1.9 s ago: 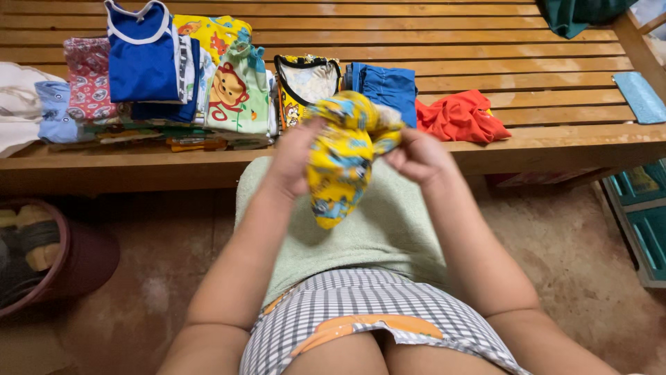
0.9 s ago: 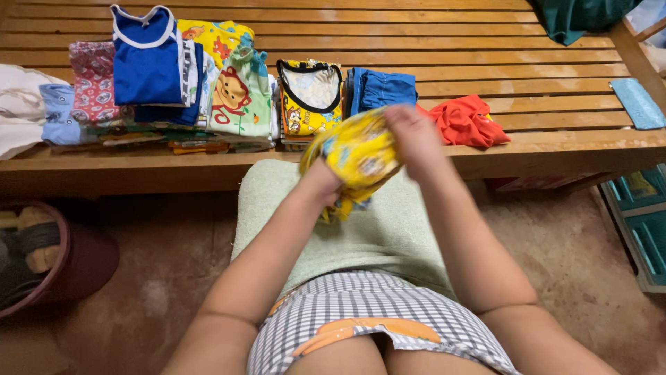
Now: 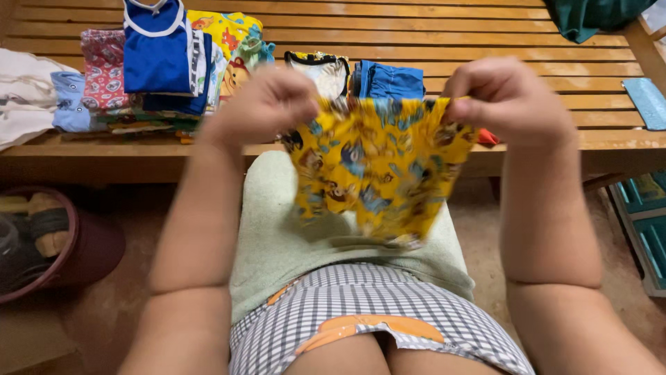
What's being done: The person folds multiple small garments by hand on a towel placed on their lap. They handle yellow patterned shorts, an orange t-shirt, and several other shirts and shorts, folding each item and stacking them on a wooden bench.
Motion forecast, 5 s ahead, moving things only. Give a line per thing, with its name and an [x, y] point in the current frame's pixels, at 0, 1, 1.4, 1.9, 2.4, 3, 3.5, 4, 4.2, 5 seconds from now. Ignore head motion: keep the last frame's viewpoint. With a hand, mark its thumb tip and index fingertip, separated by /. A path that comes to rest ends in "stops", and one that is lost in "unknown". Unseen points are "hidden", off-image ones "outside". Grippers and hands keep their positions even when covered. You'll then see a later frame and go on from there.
yellow cartoon-print shorts: [377, 161] [370, 120] [355, 130] [360, 100] [359, 104] [361, 97] [347, 133] [349, 118] [360, 112] [355, 143]
left hand: [321, 115]/[308, 126] [331, 59]/[309, 68] [293, 66]/[294, 67] [314, 56]/[289, 57] [307, 56]/[285, 45] [264, 23]/[283, 19] [316, 90]/[295, 80] [303, 75]/[278, 71] [302, 67]/[280, 54] [379, 107]/[369, 80]
right hand: [453, 110]/[455, 117] [452, 56]/[436, 53] [441, 109]/[426, 109] [431, 78]/[450, 76] [444, 64]/[446, 59] [477, 45]/[468, 28] [428, 128]/[426, 118] [416, 91]/[416, 79] [457, 74]/[461, 49] [386, 92]/[376, 68]

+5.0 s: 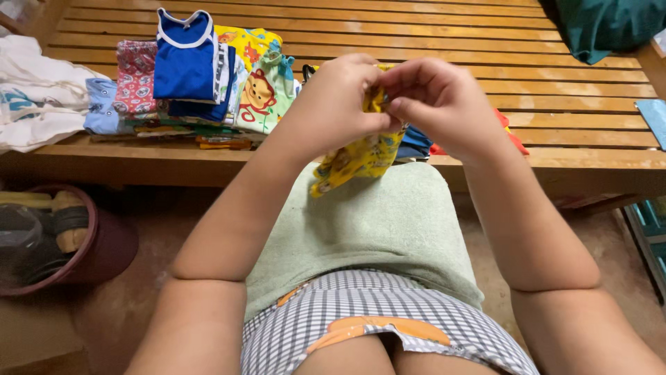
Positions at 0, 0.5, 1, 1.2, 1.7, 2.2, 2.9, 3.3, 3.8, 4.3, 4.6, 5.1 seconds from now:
yellow cartoon-print shorts: [364, 151] [358, 165] [351, 159] [346, 132] [292, 160] [297, 181] [285, 187] [292, 187] [314, 176] [332, 148] [325, 149] [324, 142]
left hand: [389, 118]/[380, 92] [373, 107]/[375, 93] [325, 121]/[322, 107] [305, 79]/[310, 68] [254, 214]/[276, 192] [275, 177]/[267, 164] [282, 238]/[295, 236] [266, 225]/[269, 203] [280, 202]/[282, 196] [246, 163]/[247, 154] [227, 131]/[230, 126] [211, 128]/[226, 118]
right hand: [396, 103]/[386, 81] [381, 142]/[396, 122] [394, 144]/[402, 124] [375, 88]/[376, 65] [342, 206]/[329, 194] [321, 185]/[317, 177] [310, 225]/[284, 178] [323, 234]/[315, 217] [358, 188]/[358, 167] [407, 134]/[394, 111] [413, 143]/[401, 129] [424, 139]/[417, 120]

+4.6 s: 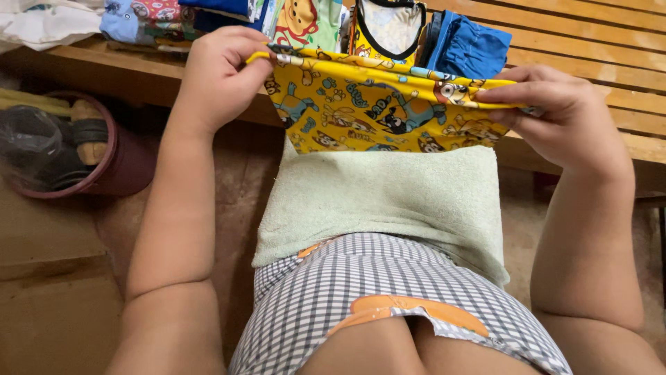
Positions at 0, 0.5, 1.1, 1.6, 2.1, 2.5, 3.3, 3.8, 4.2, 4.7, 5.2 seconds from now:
yellow cartoon-print shorts: [383, 106] [386, 97] [331, 134] [319, 144] [324, 159] [319, 147] [322, 153] [338, 125] [369, 107] [375, 118] [381, 49]
left hand: [266, 63]/[271, 56] [249, 56]/[268, 46] [260, 112]/[270, 110] [336, 217]/[352, 208] [312, 223]/[324, 217] [305, 168]/[290, 134] [307, 178]/[295, 136] [353, 154]/[331, 117] [321, 125]/[338, 122] [351, 147]/[335, 91] [356, 88]/[346, 47]
right hand: [494, 118]/[488, 97] [506, 113]/[506, 86] [392, 220]/[375, 202] [343, 220]/[335, 201] [372, 224]/[361, 205] [340, 150]/[343, 147] [351, 165]/[351, 160] [378, 118]/[352, 120] [398, 103]/[370, 97] [402, 113]/[379, 113] [390, 85]/[403, 66]

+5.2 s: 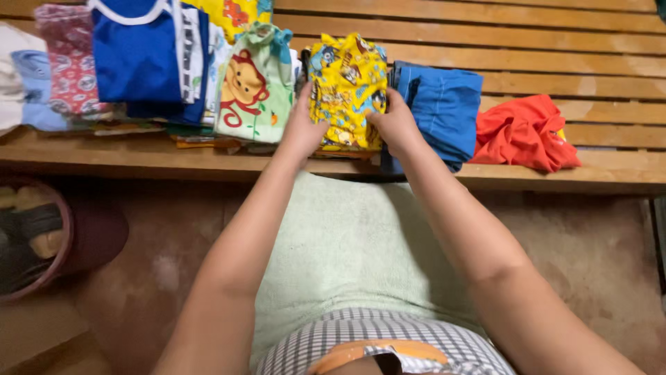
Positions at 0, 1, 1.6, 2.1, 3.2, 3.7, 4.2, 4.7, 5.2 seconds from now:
yellow cartoon-print shorts: [348, 92] [359, 99] stops
orange t-shirt: [522, 133] [545, 118] [484, 276] [383, 296] [332, 278] [340, 297] [401, 307] outside [365, 249]
left hand: [328, 121]/[310, 76] [441, 170]/[445, 132] [394, 191]/[415, 186] [337, 187]/[374, 181] [335, 197]/[361, 192] [345, 206]/[370, 201] [332, 205]/[302, 200] [361, 156]/[366, 141] [366, 118]/[374, 106]
right hand: [365, 110]/[377, 84] [592, 104]/[583, 107] [643, 114]/[617, 69] [420, 211]/[411, 161] [374, 223]/[366, 201] [357, 234]/[353, 192] [468, 142]/[464, 143] outside/[353, 349] [338, 212]/[332, 201]

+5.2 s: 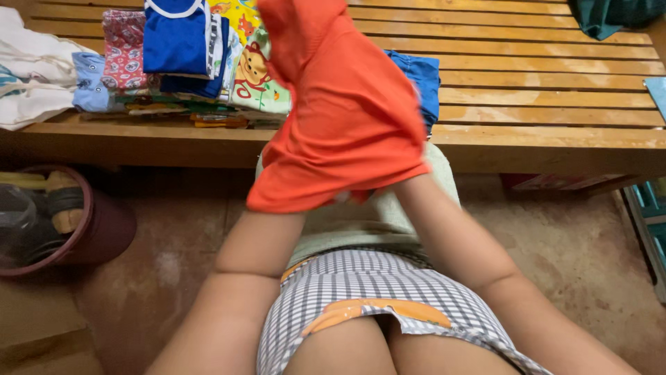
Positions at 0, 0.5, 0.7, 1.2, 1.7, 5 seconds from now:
orange t-shirt: [338, 120] [328, 144] [326, 140] [355, 148] [349, 134] [348, 113]
left hand: [340, 64]/[345, 59] [299, 54]/[311, 52] [298, 26]/[306, 27] [225, 110]/[243, 91] [187, 99]/[185, 76] unknown
right hand: [327, 168]/[322, 162] [372, 156]/[359, 149] [390, 123]/[378, 113] [417, 140]/[416, 124] [501, 142]/[491, 128] [517, 85]/[485, 87]

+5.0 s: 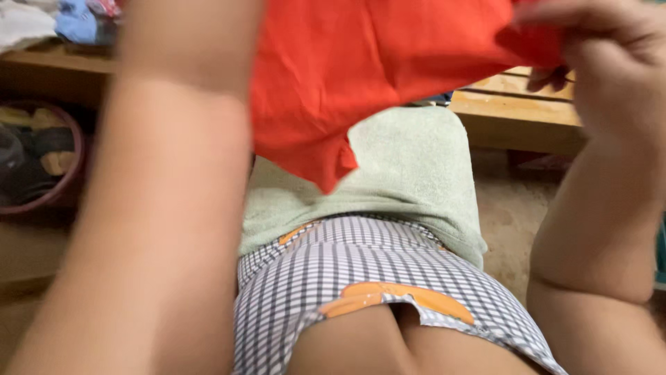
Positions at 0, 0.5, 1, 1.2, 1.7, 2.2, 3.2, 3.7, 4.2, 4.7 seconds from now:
orange t-shirt: [364, 63] [345, 93] [361, 44] [349, 128] [344, 141] [343, 136] [348, 148] [350, 153] [347, 160] [343, 158]
right hand: [572, 47]/[532, 45] [427, 159]/[425, 144] [487, 88]/[507, 87] [485, 176]/[474, 164] [427, 157]/[421, 153] [429, 151]/[435, 151] [400, 117]/[409, 98] [417, 118]/[421, 103] [444, 166]/[441, 156] [441, 167]/[434, 161]

